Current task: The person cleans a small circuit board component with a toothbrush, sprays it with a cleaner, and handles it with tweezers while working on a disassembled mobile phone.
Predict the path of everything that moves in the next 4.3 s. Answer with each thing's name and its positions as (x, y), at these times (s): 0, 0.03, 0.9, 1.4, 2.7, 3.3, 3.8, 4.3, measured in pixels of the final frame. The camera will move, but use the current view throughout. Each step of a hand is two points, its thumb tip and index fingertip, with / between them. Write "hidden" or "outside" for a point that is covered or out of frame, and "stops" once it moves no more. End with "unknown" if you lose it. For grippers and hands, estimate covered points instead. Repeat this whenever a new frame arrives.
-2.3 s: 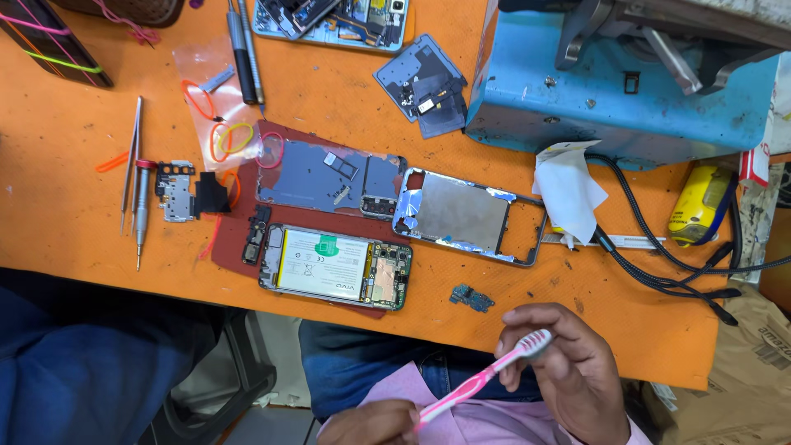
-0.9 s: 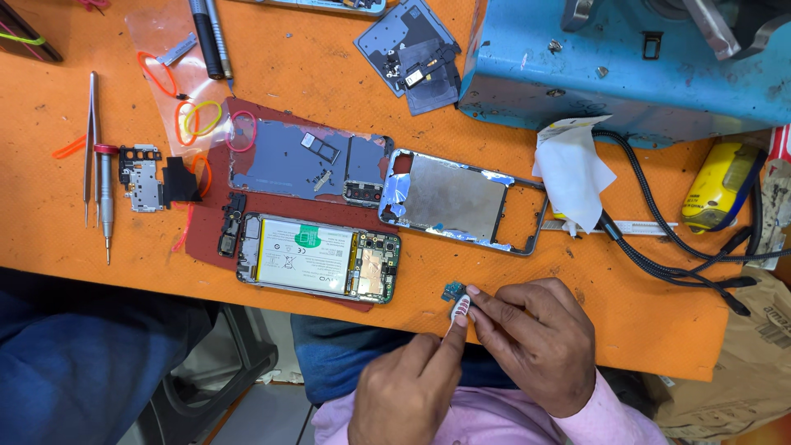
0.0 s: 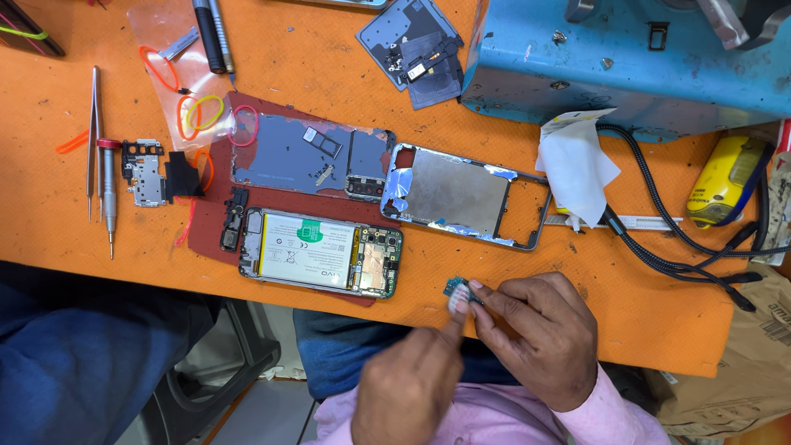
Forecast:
pink and white toothbrush: (459, 300) (463, 303) (444, 289) (444, 298) (422, 337) (443, 304) (455, 299) (455, 295)
left hand: (451, 350)/(459, 305) (449, 348)/(456, 302) (441, 346)/(446, 296) (440, 321)/(437, 277) (420, 356)/(409, 330) (446, 323)/(438, 283) (455, 327)/(454, 300) (457, 328)/(455, 296)

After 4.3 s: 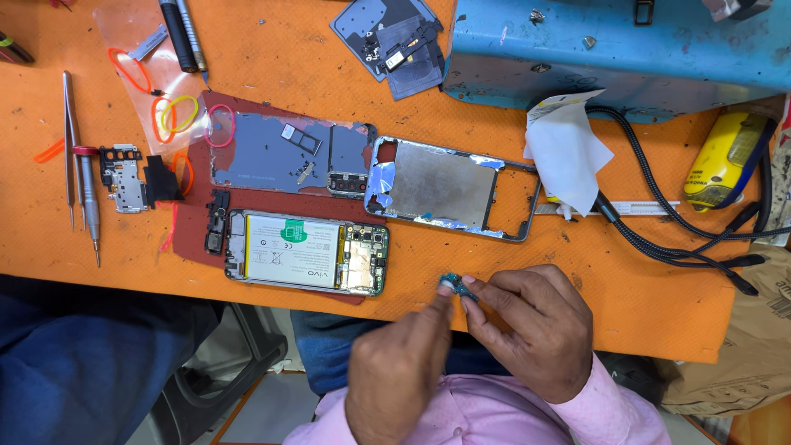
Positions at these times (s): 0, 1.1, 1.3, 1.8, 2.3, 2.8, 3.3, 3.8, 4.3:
pink and white toothbrush: (446, 288) (437, 282) (448, 291) (447, 284) (445, 282) (444, 282) (441, 284) (441, 298) (449, 270)
left hand: (449, 321)/(446, 289) (442, 316)/(437, 286) (446, 318)/(443, 289) (447, 314)/(442, 283) (444, 313)/(439, 283) (445, 312)/(438, 285) (447, 314)/(443, 289) (436, 322)/(434, 301) (450, 323)/(452, 277)

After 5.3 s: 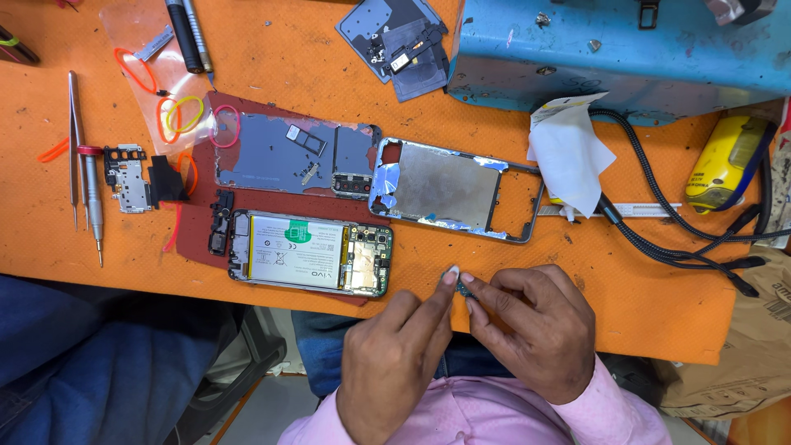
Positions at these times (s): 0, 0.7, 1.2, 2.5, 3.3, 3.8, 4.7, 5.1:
pink and white toothbrush: (452, 274) (451, 275) (450, 277) (461, 284) (456, 277) (454, 277) (458, 279) (468, 297)
left hand: (446, 318)/(451, 279) (443, 321)/(449, 280) (444, 320)/(451, 278) (460, 331)/(464, 290) (459, 321)/(459, 280) (456, 324)/(459, 283) (458, 325)/(462, 288) (458, 337)/(463, 297)
right hand: (476, 302)/(470, 275) (476, 303)/(470, 276) (479, 302)/(474, 275) (484, 301)/(489, 282) (483, 301)/(488, 287) (480, 302)/(486, 280) stops

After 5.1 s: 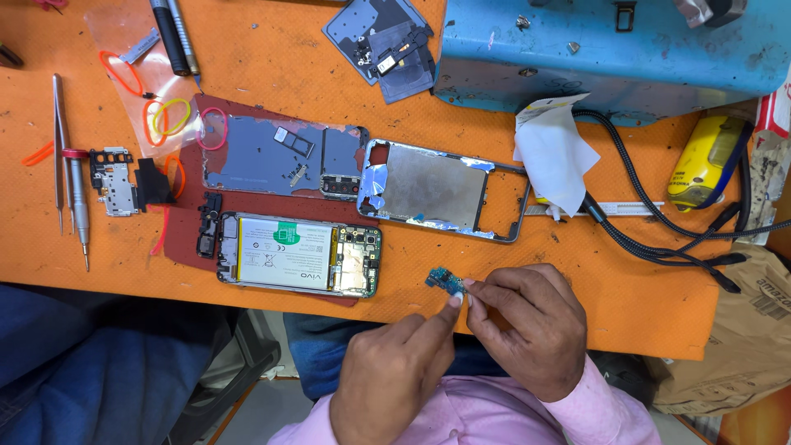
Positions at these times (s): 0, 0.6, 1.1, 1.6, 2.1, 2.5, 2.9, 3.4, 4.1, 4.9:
pink and white toothbrush: (456, 299) (446, 281) (435, 277) (433, 273) (446, 290) (443, 287) (446, 290) (443, 288) (418, 309) (445, 302)
left hand: (447, 339)/(451, 299) (447, 321)/(447, 280) (441, 320)/(442, 280) (435, 311)/(434, 274) (446, 319)/(441, 287) (442, 317)/(443, 282) (444, 319)/(443, 284) (446, 319)/(442, 293) (423, 323)/(410, 289) (441, 334)/(448, 297)
right hand: (473, 297)/(475, 283) (468, 295)/(472, 283) (469, 295)/(473, 285) (464, 306)/(473, 281) (472, 298)/(471, 276) (468, 304)/(472, 280) (469, 300)/(472, 281) (469, 301)/(475, 281) (471, 317)/(476, 303) (473, 303)/(481, 285)

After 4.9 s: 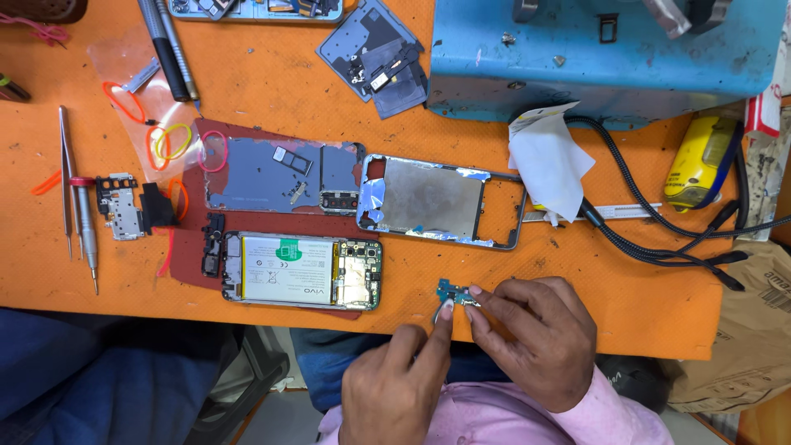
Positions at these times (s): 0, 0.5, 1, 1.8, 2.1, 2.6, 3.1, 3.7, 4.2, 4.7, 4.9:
pink and white toothbrush: (446, 309) (455, 289) (445, 284) (440, 281) (442, 290) (447, 285) (445, 311) (447, 301) (453, 284) (452, 305) (456, 289)
left hand: (443, 341)/(450, 304) (458, 331)/(459, 290) (451, 331)/(452, 289) (444, 328)/(445, 285) (444, 333)/(445, 292) (445, 328)/(445, 293) (447, 337)/(447, 302) (443, 342)/(449, 299) (447, 341)/(450, 294) (450, 344)/(457, 303) (447, 343)/(454, 296)

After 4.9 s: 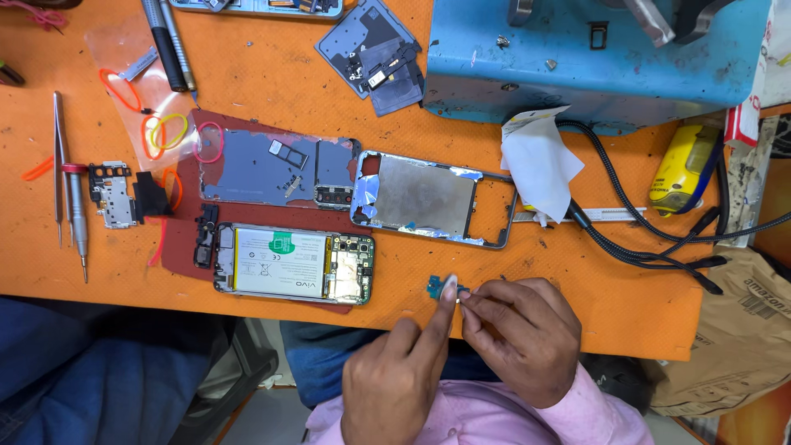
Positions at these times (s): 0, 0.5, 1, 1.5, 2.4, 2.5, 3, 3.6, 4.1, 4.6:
pink and white toothbrush: (450, 288) (447, 292) (446, 305) (408, 308) (402, 323) (409, 323) (431, 313) (445, 307) (445, 308) (432, 318)
small blue-green circuit board: (444, 289) (445, 292) (447, 292) (455, 291) (462, 309) (462, 310) (451, 302) stops
left hand: (440, 341)/(448, 295) (438, 339)/(448, 291) (434, 345)/(444, 299) (411, 340)/(409, 293) (411, 344)/(400, 301) (416, 349)/(405, 302) (429, 355)/(426, 312) (431, 360)/(438, 313) (434, 353)/(442, 315) (425, 358)/(432, 318)
right hand: (469, 309)/(473, 295) (469, 309)/(473, 300) (469, 311)/(473, 298) (460, 311)/(484, 281) (481, 340)/(471, 309) (479, 339)/(470, 298) (457, 324)/(463, 288) stops

